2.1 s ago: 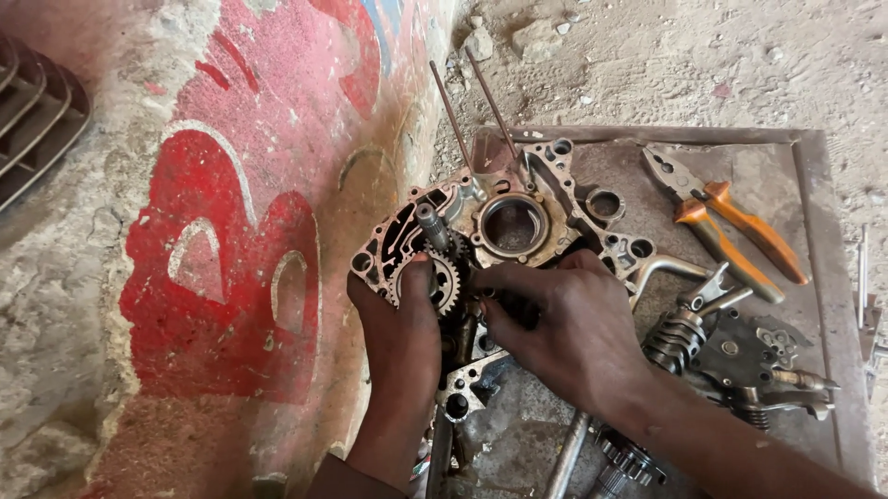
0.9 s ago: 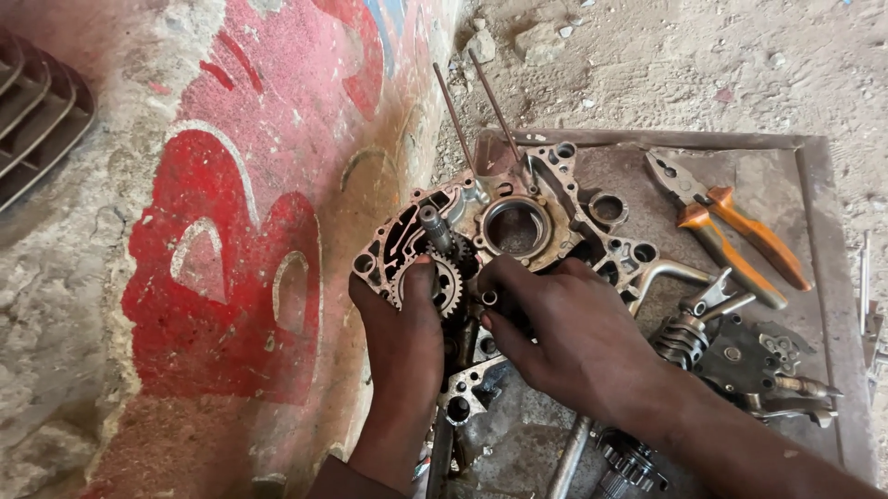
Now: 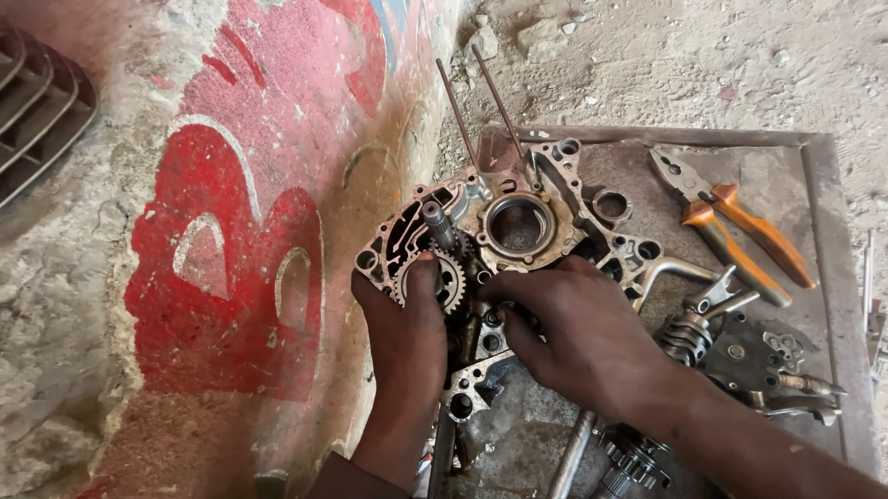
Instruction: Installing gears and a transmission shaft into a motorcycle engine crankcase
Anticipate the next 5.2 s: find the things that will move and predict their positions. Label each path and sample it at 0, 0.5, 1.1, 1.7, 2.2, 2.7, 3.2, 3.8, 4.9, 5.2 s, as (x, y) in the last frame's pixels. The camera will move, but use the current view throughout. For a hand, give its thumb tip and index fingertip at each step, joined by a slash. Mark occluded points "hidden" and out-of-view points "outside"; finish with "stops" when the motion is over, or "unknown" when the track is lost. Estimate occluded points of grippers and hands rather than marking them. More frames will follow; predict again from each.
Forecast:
right hand: (522, 322)/(486, 305) (537, 299)/(515, 300) (566, 292)/(535, 267) (675, 213)/(629, 198) (623, 217)/(629, 206) (498, 323)/(481, 278) (493, 318)/(492, 292) (504, 328)/(480, 285) (529, 329)/(529, 317) (533, 329)/(542, 324)

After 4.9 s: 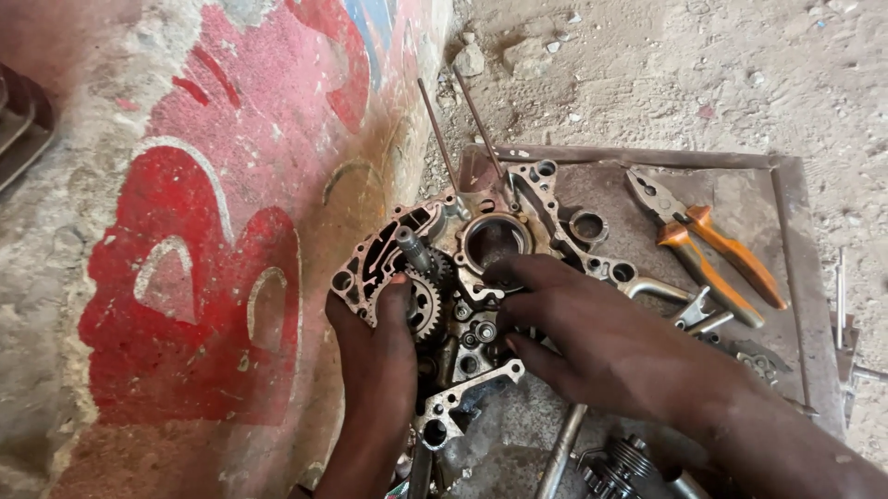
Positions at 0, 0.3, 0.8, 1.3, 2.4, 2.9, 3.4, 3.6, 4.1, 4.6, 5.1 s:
engine crankcase half with gears: (475, 288) (474, 289) (473, 285) (472, 288) (468, 285) (466, 277) (482, 275) (487, 272) (488, 276) stops
steel gear shift fork: hidden hidden hidden (534, 255) (487, 295) (463, 313) (456, 317) (461, 313) (459, 316) (464, 328) (461, 329)
left hand: (395, 286)/(360, 278) (394, 286)/(356, 278) (395, 285)/(358, 271) (393, 290)/(355, 276) (402, 290)/(373, 269) (378, 258)/(403, 272) (391, 245)/(425, 282) (395, 244)/(431, 275) (405, 248)/(408, 256) (413, 270)/(375, 261) (417, 282)/(379, 259)
right hand: (511, 348)/(512, 335) (516, 349)/(525, 342) (500, 333)/(513, 332) (576, 218)/(553, 249) (504, 321)/(502, 305) (501, 341)/(470, 330) (496, 336)/(470, 320) (498, 330)/(482, 316) (501, 343)/(480, 331) (497, 359)/(489, 343) (490, 359)/(474, 346)

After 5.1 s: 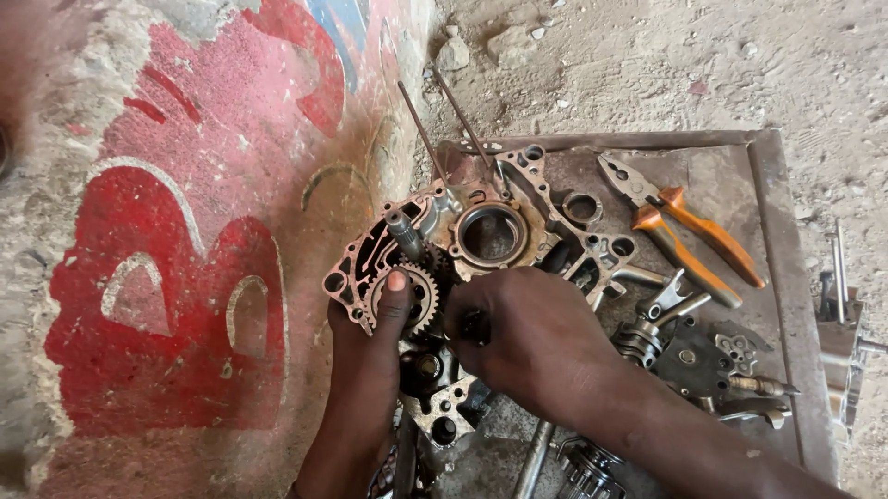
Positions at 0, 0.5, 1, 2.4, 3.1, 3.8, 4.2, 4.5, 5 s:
steel gear shift fork: (444, 330) (444, 326) (449, 326) (461, 328) (460, 326) (463, 327) (459, 318) (458, 311) (462, 310)
right hand: (474, 358)/(458, 346) (486, 361)/(484, 351) (472, 349)/(461, 336) (468, 360)/(494, 345) (503, 338)/(478, 321) (487, 347)/(480, 329) (465, 350)/(480, 332) (488, 338)/(472, 307) (494, 335)/(506, 288)

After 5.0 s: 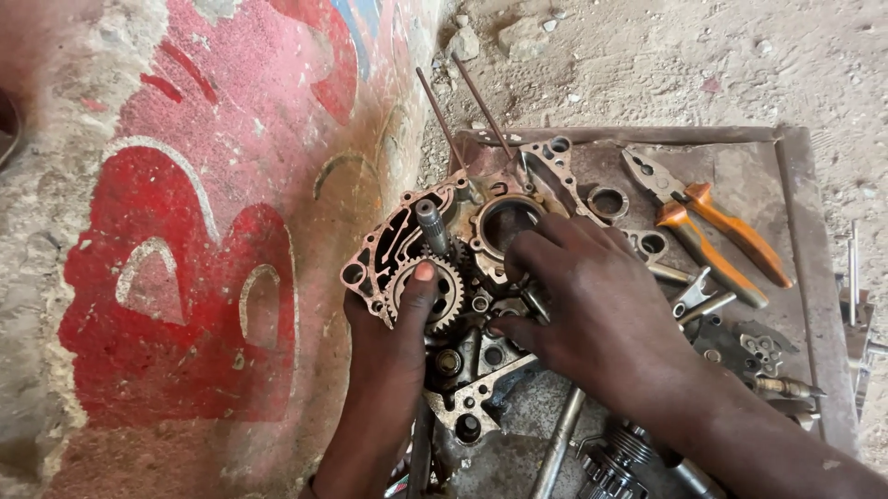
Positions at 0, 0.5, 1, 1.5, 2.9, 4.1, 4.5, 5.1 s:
steel gear shift fork: (477, 304) (475, 316) (464, 330) (466, 329) (465, 329) (469, 331) (459, 330) (460, 334)
steel gear shift fork: (694, 294) (694, 294) (694, 294) (689, 291) (659, 222) (493, 293) (489, 286) (515, 296)
right hand: (509, 329)/(524, 281) (508, 335)/(489, 308) (523, 279)/(531, 273) (694, 264)/(673, 243) (688, 236)/(674, 212) (527, 327)/(524, 307) (520, 313)/(517, 296) (539, 295)/(524, 306)

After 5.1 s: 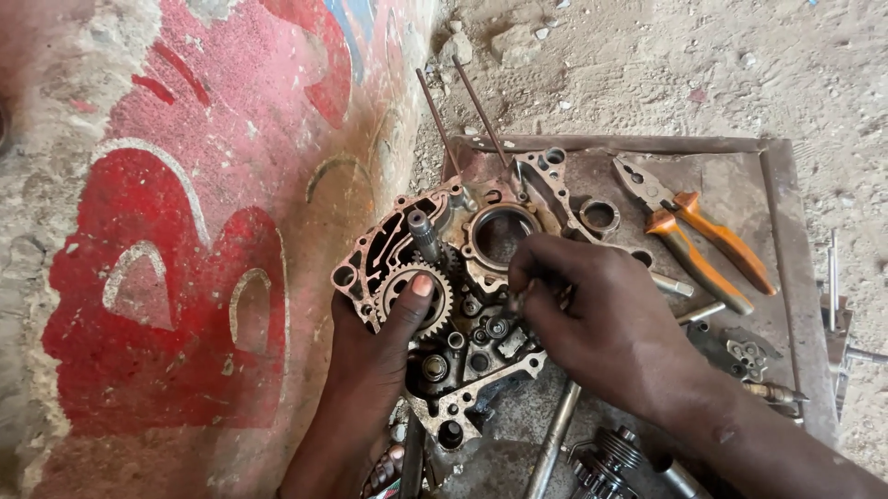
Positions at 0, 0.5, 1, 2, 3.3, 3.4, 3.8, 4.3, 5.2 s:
steel gear shift fork: (511, 301) hidden hidden (495, 324) (481, 293) (482, 293) (497, 302) (479, 302) (471, 296)
right hand: (534, 301)/(519, 311) (542, 356)/(504, 331) (467, 387)/(501, 385) (496, 345)/(512, 324) (507, 338)/(508, 319) (510, 344)/(509, 323) (535, 346)/(533, 340) (508, 345)/(500, 330) (497, 335)/(495, 325)

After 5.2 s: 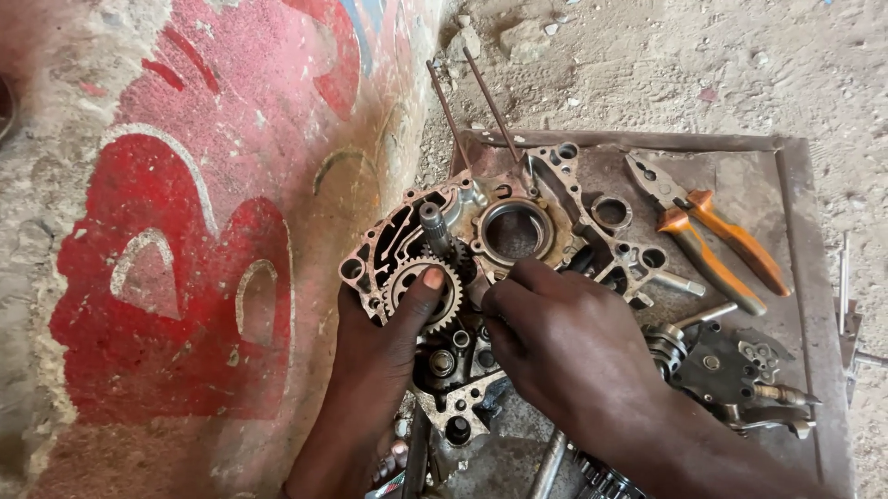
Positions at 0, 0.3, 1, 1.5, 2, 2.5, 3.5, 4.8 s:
right hand: (503, 329)/(501, 319) (487, 327)/(490, 310) (518, 321)/(512, 322) (544, 339)/(522, 317) (551, 341)/(518, 308) (530, 339)/(513, 315) (503, 331)/(500, 318) (498, 326)/(493, 266)

